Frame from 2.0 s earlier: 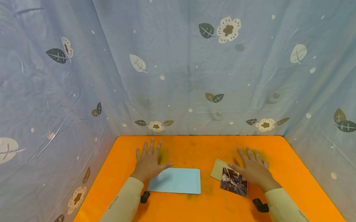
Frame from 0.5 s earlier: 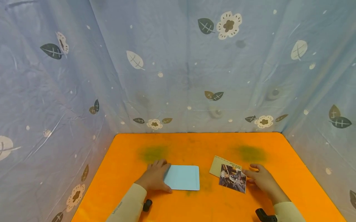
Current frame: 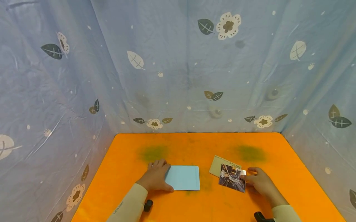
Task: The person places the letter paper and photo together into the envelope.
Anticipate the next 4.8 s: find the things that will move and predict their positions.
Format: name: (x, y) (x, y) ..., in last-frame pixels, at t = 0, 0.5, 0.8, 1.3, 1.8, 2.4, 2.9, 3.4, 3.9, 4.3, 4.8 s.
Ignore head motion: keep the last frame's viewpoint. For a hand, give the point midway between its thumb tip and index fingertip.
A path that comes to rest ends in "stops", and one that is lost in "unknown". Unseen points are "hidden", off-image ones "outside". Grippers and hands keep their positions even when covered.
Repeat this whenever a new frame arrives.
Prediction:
dark printed photo: (232, 178) (232, 178) (232, 179) (229, 177) (221, 177) (216, 176) (212, 177) (207, 178) (205, 179) (202, 179) (200, 180)
left hand: (174, 179) (181, 179) stops
right hand: (247, 172) (245, 174) (244, 178) (241, 174) (231, 174) (227, 173) (223, 173) (218, 174) (214, 175) (212, 176) (207, 177)

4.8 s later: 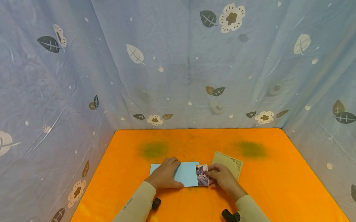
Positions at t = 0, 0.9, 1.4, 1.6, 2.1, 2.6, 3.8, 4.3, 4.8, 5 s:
right hand: (208, 173) (202, 174) (202, 176) (201, 177) (203, 175) (201, 172) (201, 170) (221, 165) (235, 163) (237, 163)

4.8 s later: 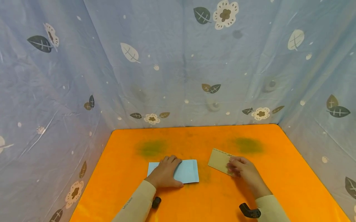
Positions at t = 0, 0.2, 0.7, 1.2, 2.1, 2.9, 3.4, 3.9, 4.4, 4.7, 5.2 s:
tan letter paper: (224, 162) (224, 162) (224, 162) (224, 162) (223, 162) (218, 163) (214, 165) (213, 168) (214, 168) (214, 168) (222, 166)
right hand: (232, 160) (234, 160) (240, 159) (243, 159) (242, 157) (237, 158) (230, 162) (226, 167) (226, 170) (226, 171) (235, 162)

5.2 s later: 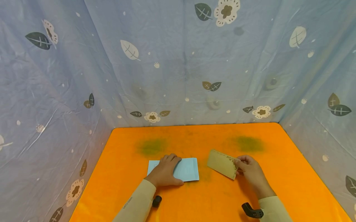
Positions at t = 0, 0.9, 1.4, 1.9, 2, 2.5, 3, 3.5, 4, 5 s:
tan letter paper: (223, 165) (227, 161) (228, 163) (228, 161) (227, 161) (218, 163) (212, 165) (209, 169) (209, 171) (206, 171)
right hand: (236, 161) (240, 162) (243, 163) (244, 160) (242, 160) (233, 163) (227, 164) (222, 166) (222, 170) (218, 170)

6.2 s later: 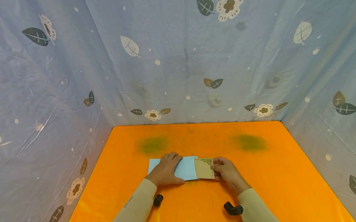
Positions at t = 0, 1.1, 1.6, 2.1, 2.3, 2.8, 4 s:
right hand: (212, 165) (212, 164) (209, 165) (209, 168) (207, 168) (206, 170) (203, 169)

